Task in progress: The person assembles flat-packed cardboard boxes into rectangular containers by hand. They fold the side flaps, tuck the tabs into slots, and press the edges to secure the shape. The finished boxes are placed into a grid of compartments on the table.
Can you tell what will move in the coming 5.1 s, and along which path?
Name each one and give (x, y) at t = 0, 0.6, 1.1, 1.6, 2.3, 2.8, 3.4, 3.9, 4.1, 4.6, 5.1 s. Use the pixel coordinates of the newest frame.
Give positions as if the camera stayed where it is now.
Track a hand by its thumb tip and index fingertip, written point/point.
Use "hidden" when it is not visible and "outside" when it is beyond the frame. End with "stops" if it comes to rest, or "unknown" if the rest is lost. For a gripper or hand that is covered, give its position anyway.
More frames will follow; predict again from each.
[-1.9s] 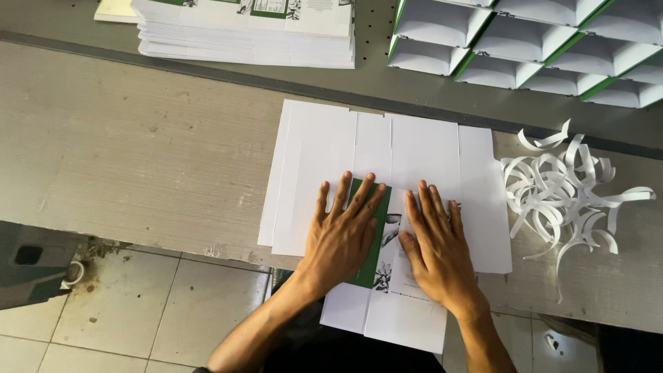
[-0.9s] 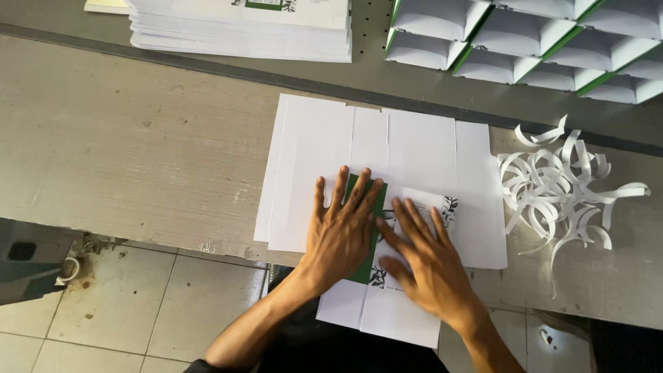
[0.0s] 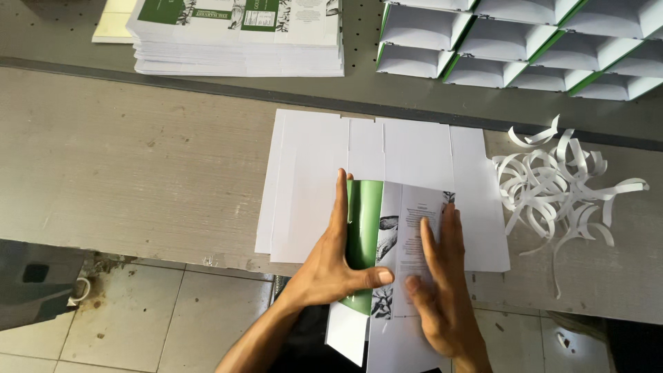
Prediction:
green and white cookie box: (394, 267) (369, 271) (374, 275) (435, 231) (428, 206) (430, 263) (428, 249) (424, 253) (425, 248) (423, 239) (428, 239)
left hand: (397, 281)/(341, 178) (354, 265)/(367, 220) (340, 223)/(355, 177) (373, 272)/(365, 228) (386, 258)/(374, 211) (374, 245)/(375, 213) (391, 283)/(401, 272) (403, 302)/(403, 278) (396, 295)/(403, 276) (397, 282)/(403, 277) (397, 289)/(402, 252)
right hand: (411, 284)/(429, 226) (395, 283)/(384, 235) (402, 301)/(407, 278) (419, 286)/(436, 256) (381, 334)/(409, 324) (500, 321)/(480, 276) (485, 287)/(477, 272) (424, 310)/(441, 278) (428, 309)/(434, 279) (432, 282)/(420, 259) (473, 285)/(469, 251)

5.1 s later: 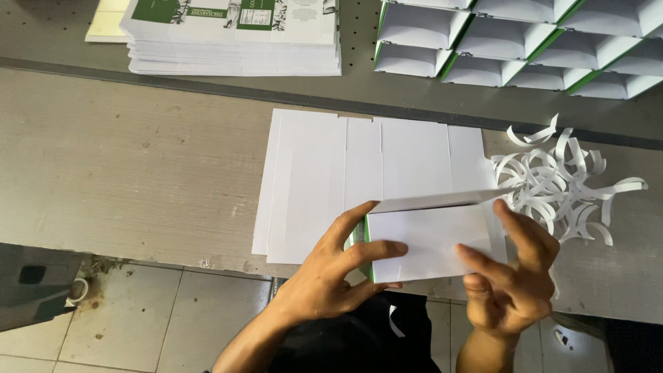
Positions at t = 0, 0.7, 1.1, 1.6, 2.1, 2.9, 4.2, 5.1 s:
green and white cookie box: (427, 238) (415, 216) (402, 208) (390, 200) (387, 197) (380, 197) (406, 221) (424, 230)
left hand: (396, 289)/(401, 252) (393, 262)/(412, 264) (378, 247)/(396, 246) (370, 244)/(396, 240) (389, 244)/(404, 241) (390, 249)/(404, 242) (369, 269)/(390, 255) (375, 235)/(361, 201)
right hand: (474, 284)/(469, 250) (421, 282)/(431, 282) (409, 259)/(419, 262) (418, 244)/(414, 244) (416, 252)/(417, 255) (416, 251)/(417, 253) (492, 233)/(494, 240) (469, 245)/(474, 197)

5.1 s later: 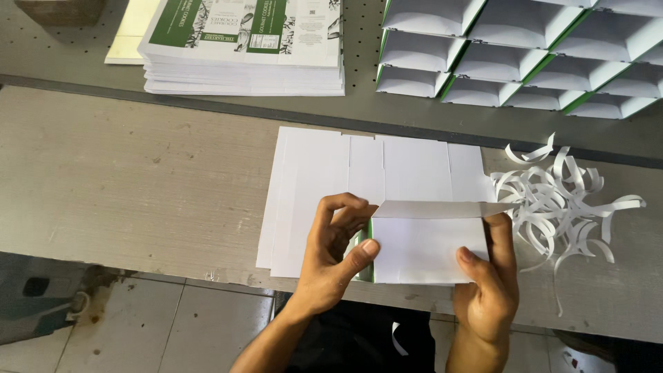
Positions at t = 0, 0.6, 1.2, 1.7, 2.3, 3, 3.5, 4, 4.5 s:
left hand: (377, 249)/(364, 215) (378, 243)/(380, 230) (381, 239)/(386, 226) (375, 239)/(386, 226) (380, 299)/(398, 226) (407, 288)/(416, 276) (400, 278)/(422, 287) (401, 280)/(420, 287) (407, 288)/(417, 287)
right hand: (469, 260)/(472, 213) (477, 255)/(476, 197) (454, 294)/(479, 246) (443, 298)/(441, 260) (445, 294)/(440, 268) (438, 304)/(436, 271) (440, 296)/(454, 277) (444, 289)/(441, 277) (466, 291)/(478, 278)

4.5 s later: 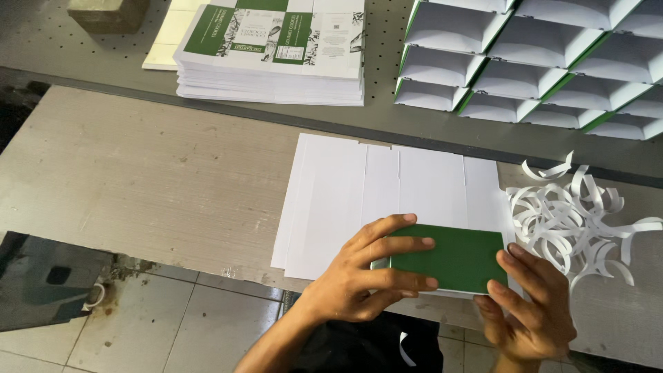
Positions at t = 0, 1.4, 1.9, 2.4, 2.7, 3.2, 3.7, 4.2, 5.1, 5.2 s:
green and white cookie box: (443, 259) (434, 207) hidden hidden hidden hidden hidden hidden hidden hidden
green and white cookie box blank: (401, 205) (401, 205) (401, 205) (405, 223) (399, 237) (404, 218) (405, 219) (394, 216) (397, 211) (396, 211)
left hand: (421, 292)/(432, 291) (382, 265)/(377, 211) (408, 296)/(415, 254) (403, 304)/(409, 261) (380, 316)/(394, 289) (352, 288)/(362, 262) (330, 279)/(356, 265) (363, 292)/(368, 280) (356, 261)/(366, 260) (355, 262)/(369, 250)
right hand: (480, 300)/(493, 287) (487, 234)/(467, 214) unknown

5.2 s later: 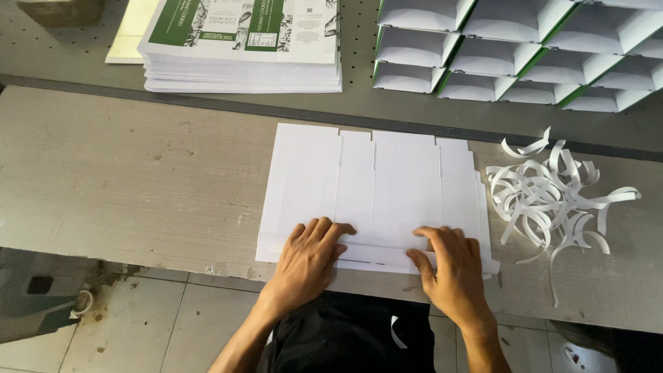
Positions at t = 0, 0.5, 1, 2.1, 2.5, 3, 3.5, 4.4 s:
green and white cookie box blank: (375, 198) (374, 198) (375, 199) (376, 195) (354, 194) (382, 193) (335, 200) (324, 196)
left hand: (339, 251)/(353, 238) (359, 262)/(354, 210) (357, 260)/(353, 213) (365, 257)/(369, 227) (373, 256)/(376, 216) (379, 257)/(380, 214) (331, 258)/(337, 233) (371, 278)/(384, 249)
right hand: (411, 258)/(419, 241) (341, 257)/(341, 213) (440, 256)/(441, 217) (447, 257)/(451, 236) (398, 259)/(417, 212) (452, 268)/(477, 232) (341, 256)/(363, 205) (336, 267)/(367, 200)

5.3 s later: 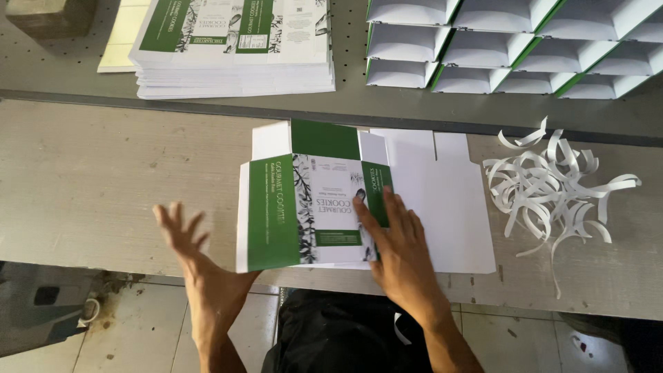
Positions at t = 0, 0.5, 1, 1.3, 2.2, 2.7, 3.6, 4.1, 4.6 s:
green and white cookie box blank: (319, 201) (380, 200) (279, 139) (287, 156) (292, 162) (288, 169) (273, 170) (229, 238) (264, 229)
stack of flat white box blanks: (406, 200) (406, 200) (406, 200) (406, 200) (406, 200) (406, 200) (406, 200) (406, 200) (429, 225)
left hand: (276, 259)/(183, 210) (290, 220)/(307, 196) (343, 236)/(287, 222) (356, 259)/(306, 239) (349, 248)/(376, 243) (342, 250)/(374, 241) (338, 237)/(359, 233) (167, 278)/(164, 267) (125, 270)/(148, 276)
right hand: (370, 263)/(363, 208) (420, 239)/(495, 215) (325, 300)/(341, 260) (360, 264)/(358, 251) (379, 259)/(388, 256) (385, 260)/(394, 264) (390, 252)/(387, 254) (473, 227)/(506, 203) (439, 236)/(440, 235)

